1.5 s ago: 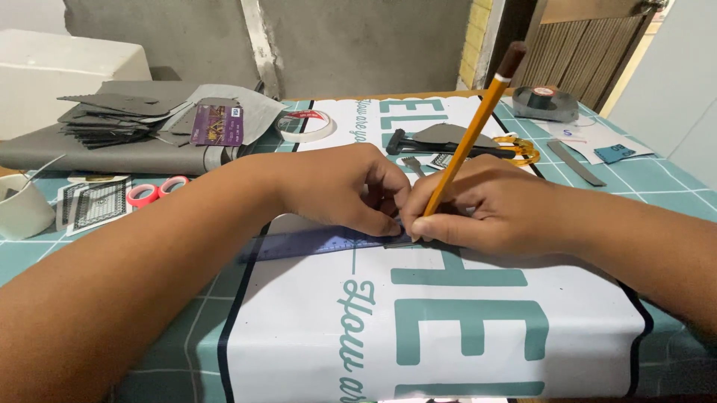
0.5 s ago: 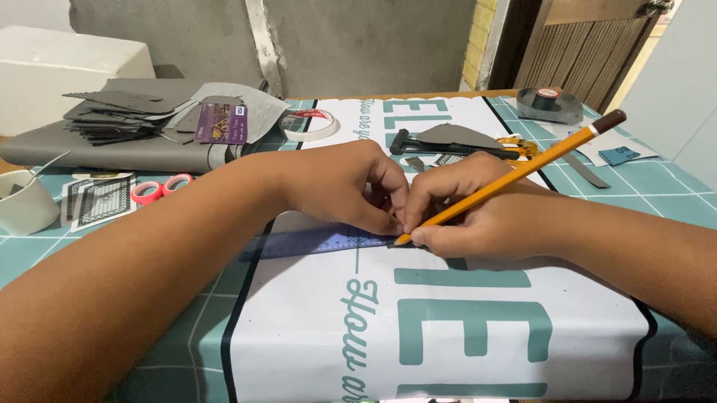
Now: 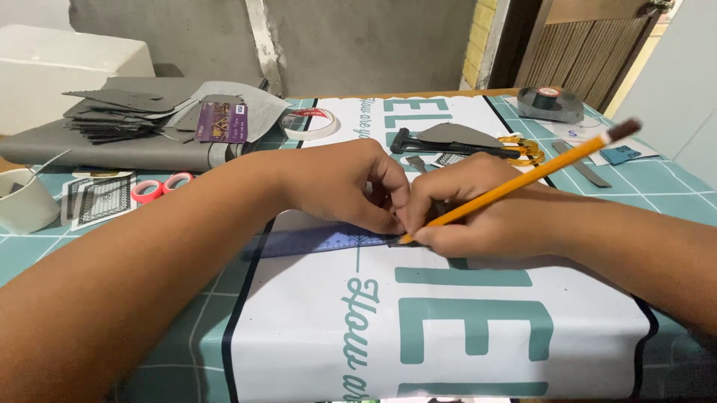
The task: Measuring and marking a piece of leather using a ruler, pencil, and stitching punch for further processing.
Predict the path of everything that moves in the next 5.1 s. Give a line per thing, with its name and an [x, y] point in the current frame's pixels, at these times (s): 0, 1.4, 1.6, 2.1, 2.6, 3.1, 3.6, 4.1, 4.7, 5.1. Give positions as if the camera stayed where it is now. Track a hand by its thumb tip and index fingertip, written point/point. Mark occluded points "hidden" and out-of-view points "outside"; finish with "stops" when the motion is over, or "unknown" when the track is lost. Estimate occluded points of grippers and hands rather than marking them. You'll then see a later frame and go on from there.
orange pencil: [520, 182] [552, 156] [544, 180] [554, 151] [551, 165] [538, 126] [579, 126] [556, 138] [550, 123] [556, 125]
translucent blue ruler: [389, 234] [388, 233] [389, 234] [389, 233] [390, 234] [391, 233] [407, 230] stops
left hand: [398, 231]/[406, 233] [398, 231]/[409, 232] [399, 233]/[412, 232] [398, 232]/[421, 232] [400, 233]/[422, 232] [399, 233]/[420, 233] [400, 228]/[427, 232] [397, 225]/[445, 229] stops
right hand: [425, 239]/[418, 239] [457, 227]/[468, 231] [439, 232]/[446, 239] [463, 224]/[468, 232] [451, 230]/[445, 239] [502, 212]/[510, 219] [492, 209]/[483, 212] [479, 228]/[474, 231] [496, 217]/[509, 218] [492, 219]/[509, 218]

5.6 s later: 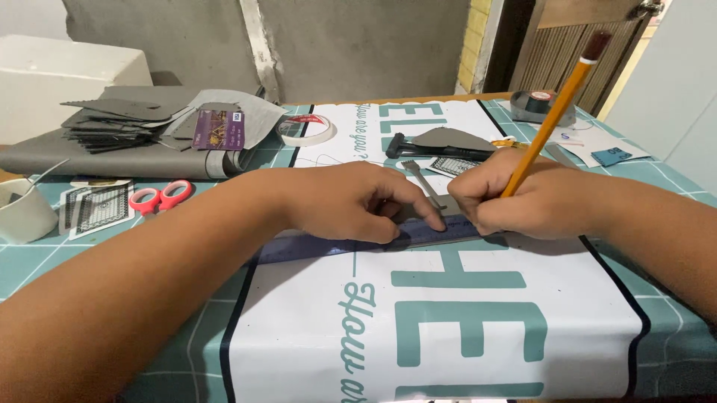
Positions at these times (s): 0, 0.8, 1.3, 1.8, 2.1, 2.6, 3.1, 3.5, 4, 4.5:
orange pencil: [544, 132] [549, 143] [557, 155] [508, 189] [500, 198] [503, 209] [523, 181] [537, 168] [545, 153] [533, 167]
left hand: [394, 232]/[440, 231] [393, 233]/[438, 233] [395, 235]/[424, 233] [393, 240]/[405, 235] [391, 240]/[400, 236] [391, 238]/[398, 234] [392, 238]/[404, 234] stops
right hand: [485, 223]/[499, 226] [474, 225]/[493, 223] [438, 207]/[444, 240] [402, 240]/[425, 232] [401, 254]/[423, 238] [394, 254]/[424, 245] [415, 237]/[447, 230] [427, 230]/[468, 219] [444, 227]/[478, 217] [424, 238]/[464, 224]

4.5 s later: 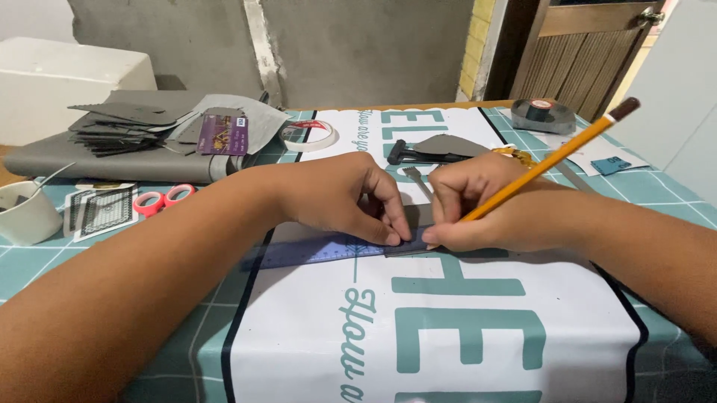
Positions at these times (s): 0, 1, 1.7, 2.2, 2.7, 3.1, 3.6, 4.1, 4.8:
orange pencil: [533, 174] [561, 144] [595, 171] [553, 199] [552, 211] [525, 204] [467, 257] stops
translucent blue ruler: [397, 243] [401, 241] [415, 216] [414, 194] [405, 188] stops
gray rectangular leather piece: [426, 229] [426, 229] [426, 229] [430, 230] [423, 226] [445, 225] [440, 158] [432, 168] [430, 170]
left hand: [393, 245]/[406, 243] [396, 243]/[413, 244] [384, 204]/[397, 203] [398, 228]/[400, 219] [402, 240]/[386, 203] [420, 237]/[421, 209] [415, 175]/[393, 156] [422, 226]/[449, 173] [424, 231]/[448, 170]
right hand: [425, 243]/[464, 229] [471, 226]/[512, 207] [475, 232]/[483, 211] [470, 205]/[481, 187] [449, 198]/[439, 196] [465, 163]/[457, 145] [491, 139]/[442, 139] [473, 129]/[470, 138] [471, 129]/[462, 133]

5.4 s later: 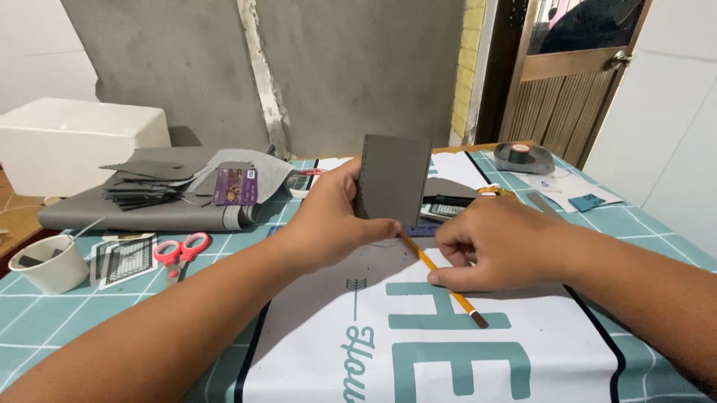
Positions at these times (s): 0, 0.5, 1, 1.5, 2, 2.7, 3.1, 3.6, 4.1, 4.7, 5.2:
orange pencil: [441, 279] [469, 259] [471, 245] [471, 154] [469, 197] [472, 192] [465, 203] [455, 202] [463, 203] [464, 204] [458, 199]
translucent blue ruler: [391, 232] [391, 232] [391, 232] [391, 232] [387, 228] [383, 236] [379, 230] [380, 231] [378, 237] stops
gray rectangular leather piece: [393, 181] [396, 177] [401, 195] [411, 246] [425, 269] stops
left hand: [400, 229]/[398, 183] [396, 215]/[403, 182] [382, 229]/[405, 200] [378, 260]/[406, 250] [372, 227]/[380, 202] [355, 240]/[367, 224] [369, 236]/[379, 214] [379, 239]/[377, 218] [376, 240]/[375, 228] [388, 240]/[382, 232] [395, 241]/[389, 229]
right hand: [437, 280]/[471, 266] [471, 259]/[481, 257] [492, 243]/[494, 244] [482, 170]/[453, 157] [461, 232]/[454, 213] [463, 221]/[459, 209] [456, 226]/[450, 217] [455, 231]/[451, 218] [464, 238]/[452, 219] [466, 237]/[450, 216] [462, 239]/[447, 211]

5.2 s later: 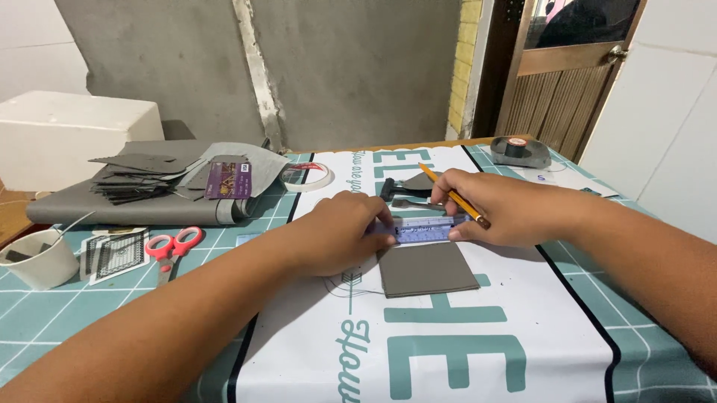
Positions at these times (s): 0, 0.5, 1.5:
orange pencil: [454, 196] [459, 205] [452, 225]
translucent blue ruler: [370, 235] [373, 243] [358, 255]
left hand: [390, 238]/[385, 225] [384, 239]/[393, 228] [400, 280]/[421, 246]
right hand: [458, 236]/[443, 207] [452, 240]/[452, 226] [446, 261]/[421, 248]

